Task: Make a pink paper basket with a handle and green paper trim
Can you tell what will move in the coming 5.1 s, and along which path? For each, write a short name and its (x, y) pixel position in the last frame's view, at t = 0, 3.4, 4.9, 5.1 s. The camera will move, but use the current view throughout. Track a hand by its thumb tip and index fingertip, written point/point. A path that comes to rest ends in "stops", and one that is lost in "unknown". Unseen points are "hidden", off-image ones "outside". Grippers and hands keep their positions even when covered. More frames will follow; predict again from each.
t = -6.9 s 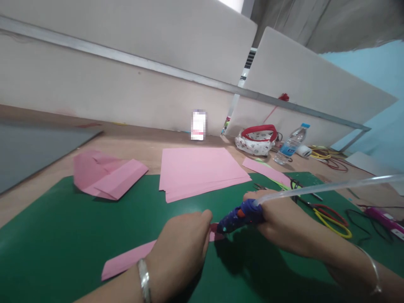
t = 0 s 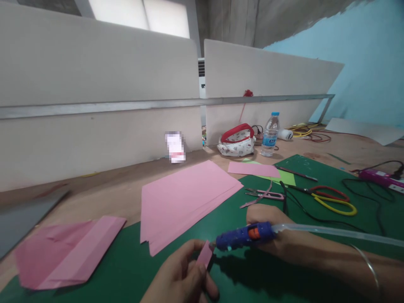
blue hot glue gun: (249, 236) hidden hidden (322, 170)
folded pink paper handle strip: hidden (189, 281) (287, 129) (257, 172)
folded pink paper basket: (66, 252) (66, 252) (120, 270) (172, 269)

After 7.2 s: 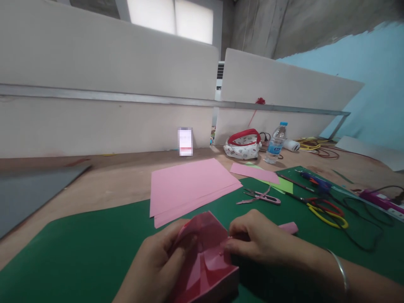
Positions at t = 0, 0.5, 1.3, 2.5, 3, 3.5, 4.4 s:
folded pink paper handle strip: (254, 240) (250, 233) (282, 231) (294, 234) (242, 192) (271, 190) (268, 259)
folded pink paper basket: (205, 259) (206, 261) (209, 261) (215, 270) (201, 245) (207, 229) (241, 250)
left hand: (202, 232)/(201, 251) (203, 232)/(209, 240) (206, 259)/(209, 246) (211, 273)/(207, 275) unknown
right hand: (223, 248)/(235, 252) (224, 249)/(231, 251) (236, 244)/(220, 241) (235, 252)/(239, 252) (229, 218)/(230, 226) (225, 216)/(221, 214) (253, 221)/(254, 234)

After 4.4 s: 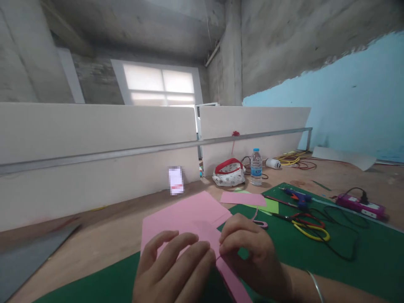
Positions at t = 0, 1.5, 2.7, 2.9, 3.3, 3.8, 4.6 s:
folded pink paper handle strip: (232, 280) (195, 218) (206, 213) (220, 205) (239, 225) (227, 214) (242, 234)
folded pink paper basket: (211, 278) (204, 260) (193, 227) (202, 219) (205, 219) (207, 222) (209, 232)
left hand: (207, 266)/(213, 255) (198, 257)/(208, 252) (222, 273)/(212, 245) (210, 248)/(210, 241) (197, 241)/(200, 235) (195, 239)/(196, 234) (204, 242)/(202, 238)
right hand: (222, 249)/(221, 260) (217, 243)/(216, 246) (228, 259)/(220, 256) (215, 269)/(210, 256) (219, 232)/(226, 198) (223, 221)/(220, 218) (223, 258)/(218, 241)

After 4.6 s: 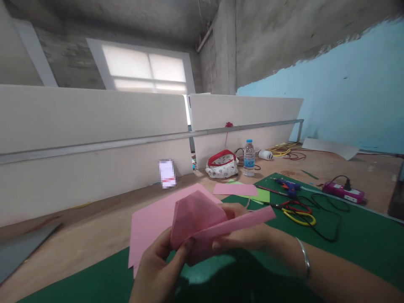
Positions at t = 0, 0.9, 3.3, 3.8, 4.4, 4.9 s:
folded pink paper handle strip: (232, 226) (223, 218) hidden (177, 232) (197, 239) (204, 251)
folded pink paper basket: (199, 226) (189, 225) hidden (169, 265) (187, 268) (198, 270)
pink thread snips: hidden hidden (247, 265) (215, 206) (214, 212) (218, 212)
left hand: (193, 236)/(191, 231) (186, 231)/(162, 200) unknown
right hand: (212, 251)/(208, 233) (210, 224)/(208, 224) (254, 262)/(249, 273) (217, 212)/(212, 208) (203, 237)/(206, 227) (202, 230)/(214, 230)

